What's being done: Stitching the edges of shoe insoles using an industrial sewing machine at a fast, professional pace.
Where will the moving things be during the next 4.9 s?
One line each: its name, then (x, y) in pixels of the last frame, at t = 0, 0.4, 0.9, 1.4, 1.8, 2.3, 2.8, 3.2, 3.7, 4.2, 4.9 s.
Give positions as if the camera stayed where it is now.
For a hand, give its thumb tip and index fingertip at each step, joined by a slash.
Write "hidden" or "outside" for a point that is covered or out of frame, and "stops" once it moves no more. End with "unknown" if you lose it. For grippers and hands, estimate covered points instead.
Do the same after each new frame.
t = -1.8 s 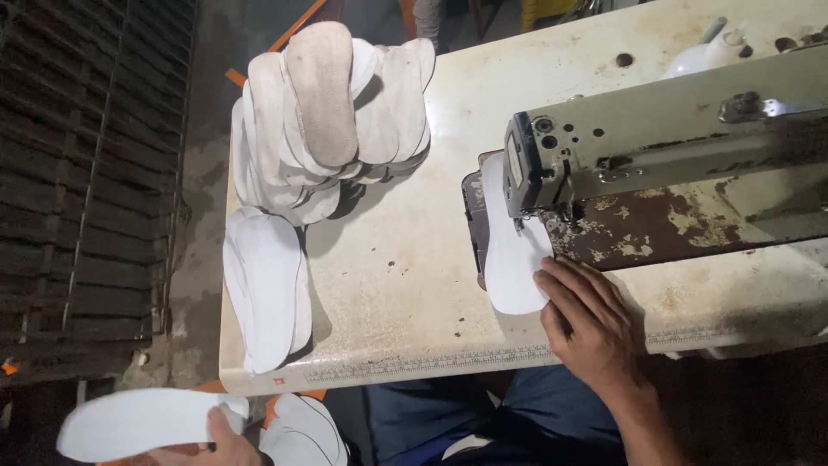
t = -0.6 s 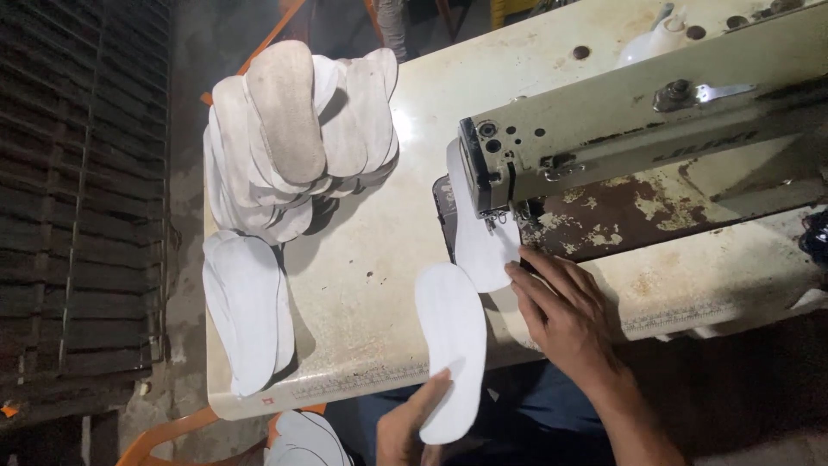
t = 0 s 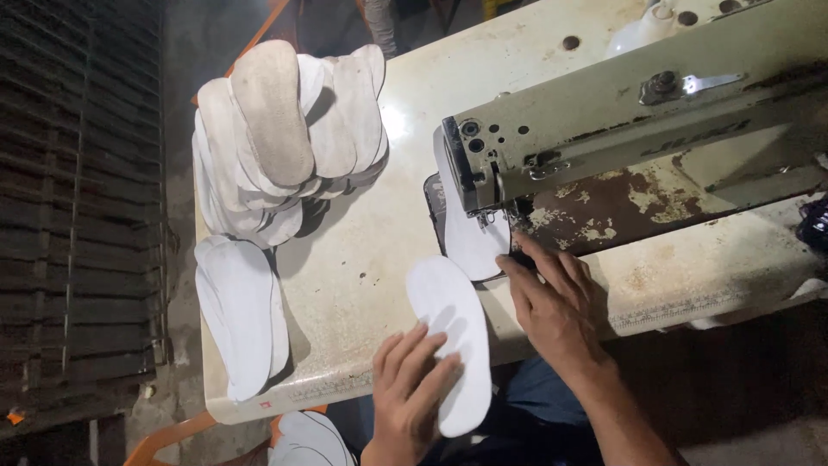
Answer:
white shoe insole: (471, 210) (472, 199) (483, 160) (483, 160) (483, 160) (483, 160) (483, 160) (483, 160) (469, 136) (452, 122) (209, 262)
white shoe insole: (454, 342) (455, 327) (491, 356) (503, 333) (506, 327) (509, 317) (508, 309) (505, 298) (499, 298) (498, 289) (489, 278)
left hand: (451, 380)/(454, 359) (460, 376)/(459, 338) (472, 336)/(478, 311) (476, 314)/(492, 296) (479, 304)/(495, 286) (481, 299)/(496, 278) (476, 296)/(496, 273) (471, 289)/(493, 263) (435, 228)/(438, 197) (426, 196)/(435, 180) (189, 401)/(182, 373)
right hand: (516, 273)/(501, 257) (505, 285)/(496, 262) (513, 301)/(498, 288) (516, 307)/(509, 284) (513, 304)/(512, 283) (518, 299)/(516, 280) (513, 304)/(517, 280) (518, 298)/(518, 278) (507, 319)/(520, 273) (502, 313)/(512, 273) (532, 292)/(503, 279)

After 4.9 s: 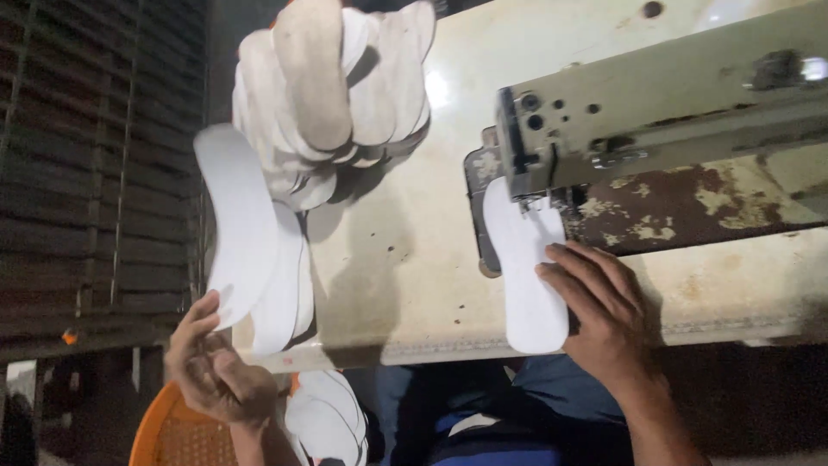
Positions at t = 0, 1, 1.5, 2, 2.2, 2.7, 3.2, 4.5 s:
white shoe insole: (242, 220) (267, 266) stops
white shoe insole: (528, 265) (470, 256) (479, 240) (489, 235) (489, 232) (519, 219) (521, 206) (536, 179)
white shoe insole: hidden hidden hidden (238, 438) (147, 412) (449, 349) (367, 340) (502, 329)
right hand: (574, 286)/(543, 268) (547, 287)/(533, 262) (554, 282)/(534, 259) (555, 282)/(538, 259) (557, 274)/(530, 262) (554, 282)/(534, 258) (554, 276)/(539, 255) (550, 273)/(545, 248)

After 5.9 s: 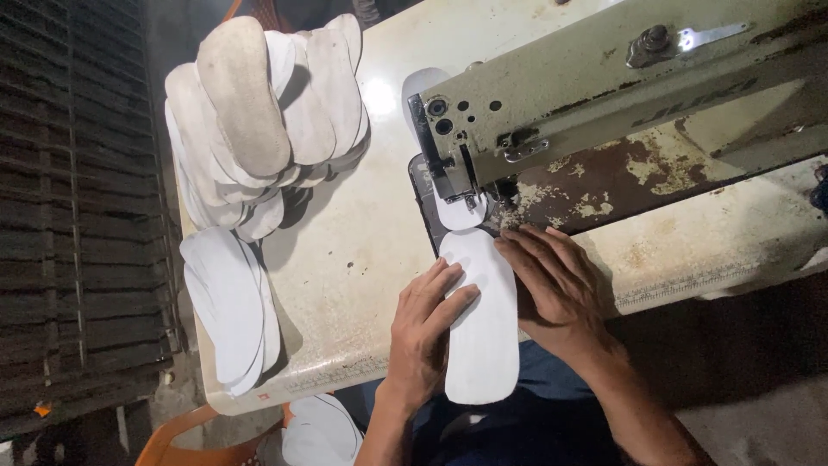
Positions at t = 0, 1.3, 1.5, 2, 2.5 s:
white shoe insole: (442, 151) (442, 151) (442, 151) (437, 102) (429, 107)
white shoe insole: (481, 316) (490, 277) (496, 285) (492, 274) (488, 267)
left hand: (475, 322)/(471, 290) (469, 280)/(488, 256) (458, 282)/(481, 255) (422, 197)/(428, 176) (403, 201)/(409, 184)
right hand: (498, 292)/(500, 241) (515, 271)/(503, 241) (511, 276)/(494, 261) (501, 282)/(503, 262) (496, 292)/(492, 261)

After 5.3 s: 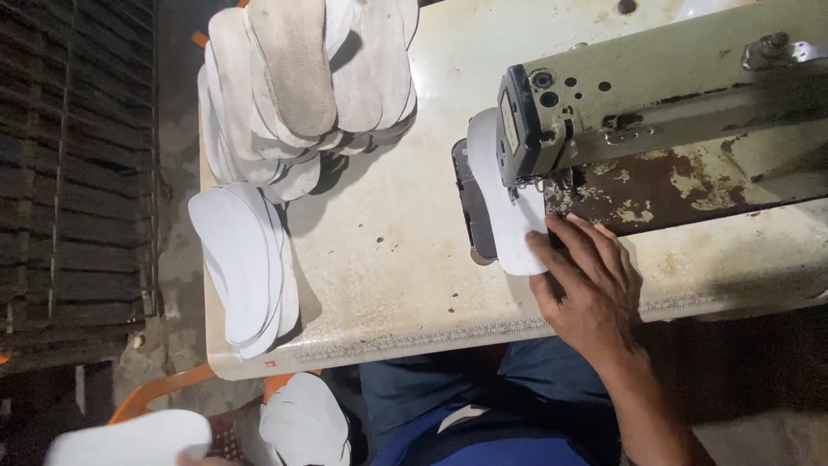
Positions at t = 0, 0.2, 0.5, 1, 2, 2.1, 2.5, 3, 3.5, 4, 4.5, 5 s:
white shoe insole: (510, 197) (515, 198) (526, 188) (539, 176) (547, 157) (550, 153) (591, 110) (591, 110) (591, 110) (591, 110) (591, 110) (485, 102)
white shoe insole: hidden (75, 405) (281, 310) (455, 296) (499, 321) (504, 325) (524, 321) (534, 300) (538, 292) (539, 280) (546, 279) (537, 268)
right hand: (536, 262)/(529, 240) (547, 264)/(529, 247) (549, 260)/(534, 241) (546, 258)/(538, 234) (548, 254)/(547, 222) (550, 262)/(545, 224) (551, 276)/(539, 250) (550, 275)/(552, 241) (551, 269)/(552, 240) (553, 273)/(559, 238) (546, 291)/(553, 267) (533, 293)/(553, 267)

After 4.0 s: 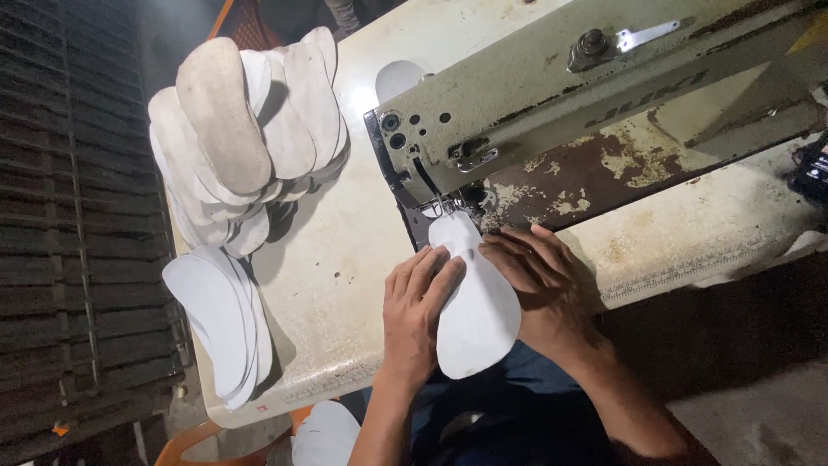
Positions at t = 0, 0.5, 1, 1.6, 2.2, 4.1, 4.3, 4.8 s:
white shoe insole: (415, 138) (415, 138) (399, 125) (393, 108) (358, 142) (217, 318) stops
white shoe insole: (474, 294) (477, 293) (473, 281) (468, 268) (455, 261) (426, 216) (425, 213) (420, 204)
left hand: (457, 294)/(456, 263) (439, 279)/(451, 250) (393, 171)/(385, 159) (376, 146)/(373, 130) (339, 208)/(338, 183) (361, 448)/(346, 448) (357, 441)/(353, 448) (346, 445)/(359, 457)
right hand: (490, 283)/(484, 248) (482, 304)/(479, 281) (477, 305)/(485, 279) (481, 292)/(483, 272) (485, 287)/(465, 265) (471, 276)/(450, 262) (468, 275)/(450, 260) (465, 278)/(454, 249)

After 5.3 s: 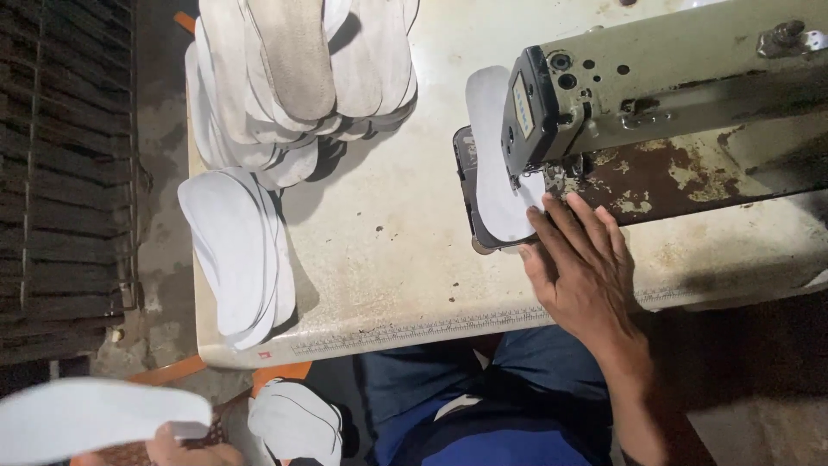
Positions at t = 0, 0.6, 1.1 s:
white shoe insole: (501, 157) (509, 145) (515, 133)
white shoe insole: (97, 413) (486, 339) (513, 335)
left hand: (190, 433)/(168, 429) (486, 390)/(493, 364) (498, 377)/(510, 354)
right hand: (525, 249)/(530, 212) (533, 242)/(540, 201) (551, 242)/(553, 203)

